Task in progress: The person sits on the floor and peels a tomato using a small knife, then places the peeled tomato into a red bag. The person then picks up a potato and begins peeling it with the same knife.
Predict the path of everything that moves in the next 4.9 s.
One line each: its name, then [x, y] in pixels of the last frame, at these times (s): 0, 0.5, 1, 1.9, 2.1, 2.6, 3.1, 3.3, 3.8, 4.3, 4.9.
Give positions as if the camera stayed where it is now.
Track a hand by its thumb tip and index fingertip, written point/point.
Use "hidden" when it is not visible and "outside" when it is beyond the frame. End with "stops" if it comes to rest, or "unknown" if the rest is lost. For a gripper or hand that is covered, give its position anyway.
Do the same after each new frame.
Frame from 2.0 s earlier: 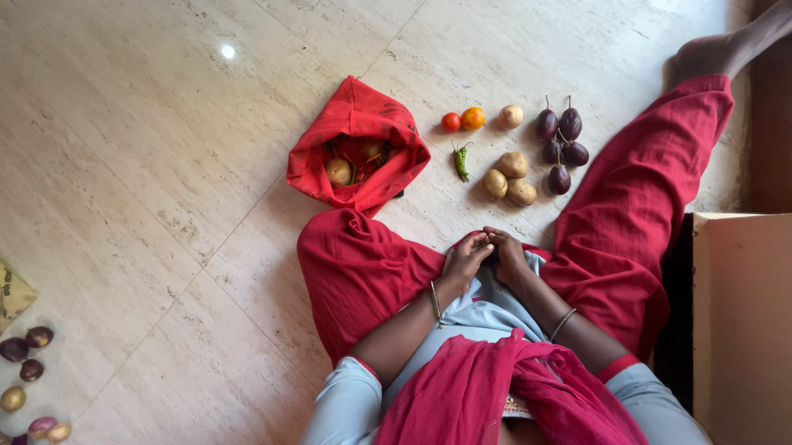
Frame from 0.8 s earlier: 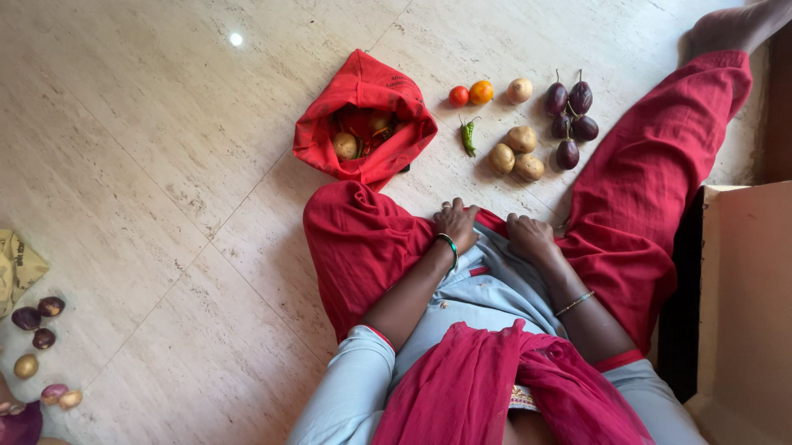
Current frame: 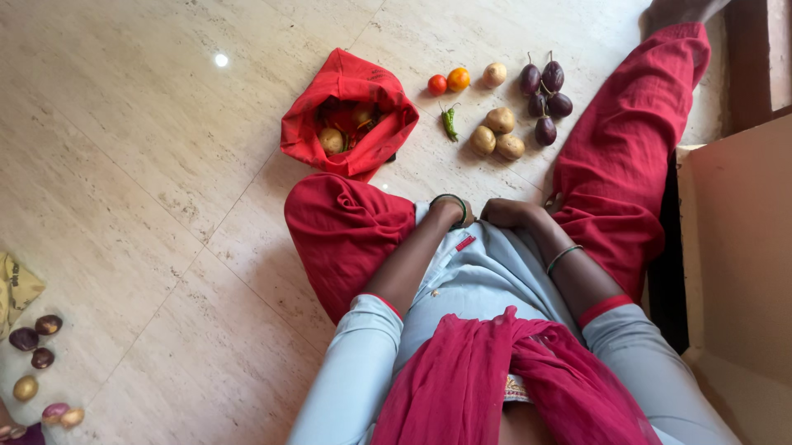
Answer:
orange-red tomato: hidden hidden hidden hidden hidden hidden hidden hidden hidden [390, 121] [428, 173]
small dark blue cloth: hidden hidden hidden [462, 202] [466, 195] [467, 193] [467, 192] [469, 189] [471, 191] [469, 186] [467, 192]
left hand: [472, 222]/[464, 220] [467, 225]/[462, 219] [472, 219]/[465, 211] [409, 160]/[409, 136] [427, 176]/[424, 148] [378, 139]/[371, 137] [324, 146]/[310, 133] [334, 165]/[312, 146] [391, 128]/[385, 108] [392, 129]/[381, 103] [433, 166]/[424, 159]
right hand: [496, 226]/[490, 226] [488, 225]/[480, 227] [491, 200]/[477, 192] [466, 205]/[454, 189] [469, 200]/[459, 184] [472, 193]/[466, 185] [471, 191]/[470, 184] [469, 189]/[472, 180] [471, 187]/[475, 181] [474, 185]/[470, 173] [472, 187]/[461, 185]

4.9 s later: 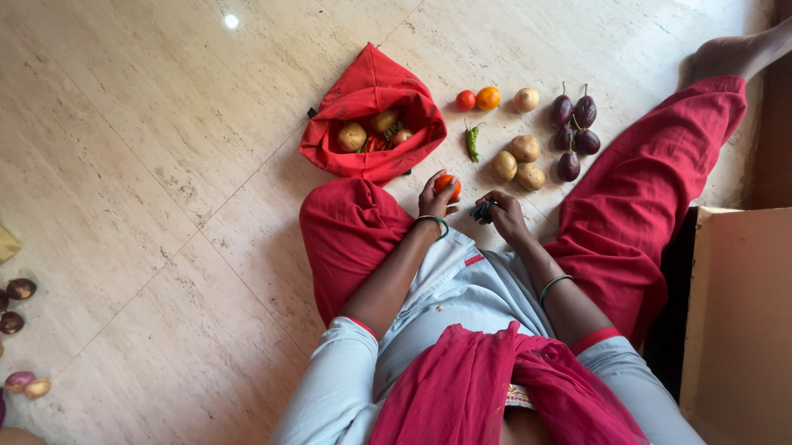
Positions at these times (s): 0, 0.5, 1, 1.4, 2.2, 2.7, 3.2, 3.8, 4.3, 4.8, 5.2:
orange-red tomato: [447, 187] [469, 200] stops
small dark blue cloth: [483, 211] [489, 197] [494, 196] [483, 194] [488, 198] [486, 197] [484, 199] [490, 202] [490, 199] [489, 197] [484, 197]
left hand: [454, 181]/[445, 171] [475, 196]/[467, 194] [474, 197]/[470, 188] [474, 195]/[469, 190] [481, 201]/[476, 191] stops
right hand: [489, 207]/[478, 204] [489, 199]/[489, 183] [493, 196]/[491, 182] [477, 199]/[479, 189] [486, 197]/[485, 187] [487, 199]/[485, 190] [486, 201]/[482, 192] [493, 202]/[487, 192] [491, 199]/[485, 189] stops

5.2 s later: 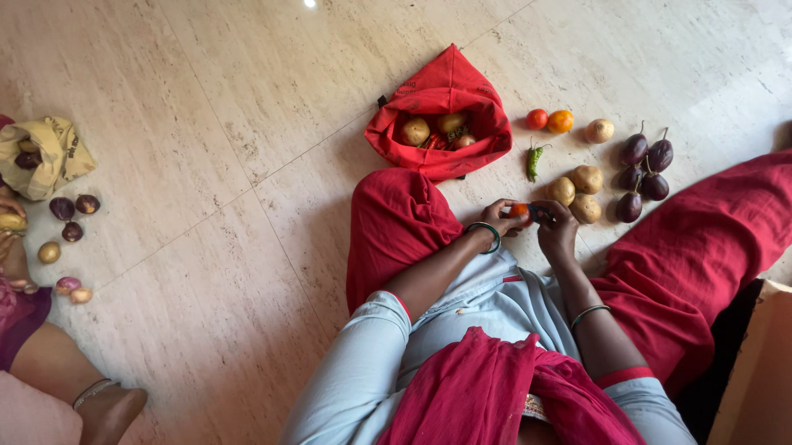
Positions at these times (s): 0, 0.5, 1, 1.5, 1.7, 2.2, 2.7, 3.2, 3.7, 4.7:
left hand: [528, 216]/[522, 204] [527, 217]/[523, 203] [523, 213]/[521, 203] [526, 210]/[519, 197] [530, 219]/[527, 204] [528, 215]/[523, 207] [520, 202]/[519, 198] [519, 205]/[513, 202] [518, 200]/[514, 201] [524, 212]/[517, 204]
right hand: [540, 212]/[536, 203] [540, 213]/[534, 204] [539, 215]/[536, 206] [536, 212]/[529, 204] [540, 214]/[533, 205] [548, 207]/[550, 193] [533, 212]/[527, 201] stops

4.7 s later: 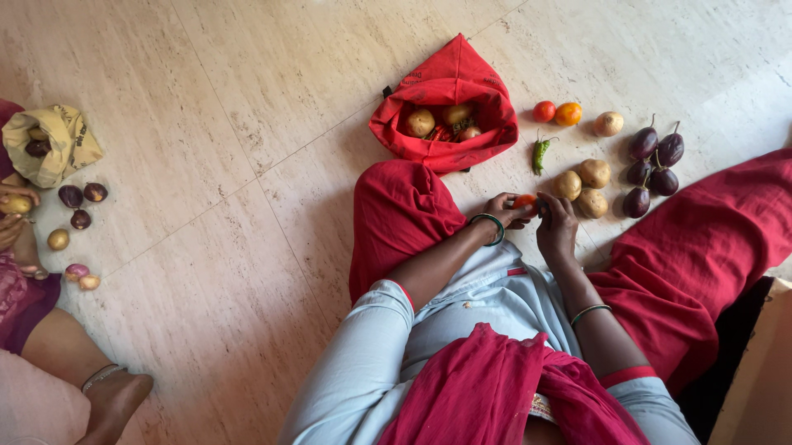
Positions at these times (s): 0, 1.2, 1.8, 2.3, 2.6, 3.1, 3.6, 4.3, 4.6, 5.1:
left hand: [531, 206]/[523, 198] [531, 204]/[527, 200] [528, 197]/[526, 196] [534, 207]/[528, 203] [531, 204]/[526, 200] [532, 203]/[532, 200] [529, 198]/[525, 194] [541, 215]/[535, 199] [539, 220]/[536, 203] [542, 209]/[540, 199]
right hand: [546, 207]/[540, 195] [545, 205]/[540, 193] [539, 207]/[534, 196] [543, 206]/[539, 194] [541, 208]/[536, 195] [541, 207]/[536, 195] [544, 204]/[541, 192] [548, 213]/[545, 201] [548, 218]/[547, 204] [556, 214]/[559, 200]

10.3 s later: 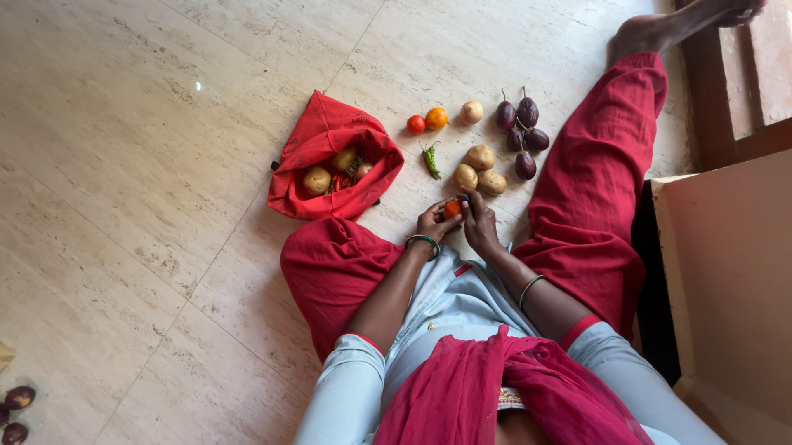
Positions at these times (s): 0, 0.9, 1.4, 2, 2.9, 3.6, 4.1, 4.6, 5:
left hand: [460, 216]/[454, 199] [448, 208]/[444, 198] [445, 205]/[440, 196] [449, 208]/[444, 197] [453, 210]/[446, 198] [464, 220]/[455, 200] [461, 222]/[449, 203] [458, 215]/[443, 201] [456, 212]/[443, 198]
right hand: [466, 201]/[464, 189] [458, 204]/[455, 195] [465, 200]/[466, 192] [460, 206]/[454, 193] [463, 205]/[460, 196] [462, 206]/[457, 198] [460, 210]/[452, 202] [458, 208]/[451, 199] [462, 207]/[457, 195]

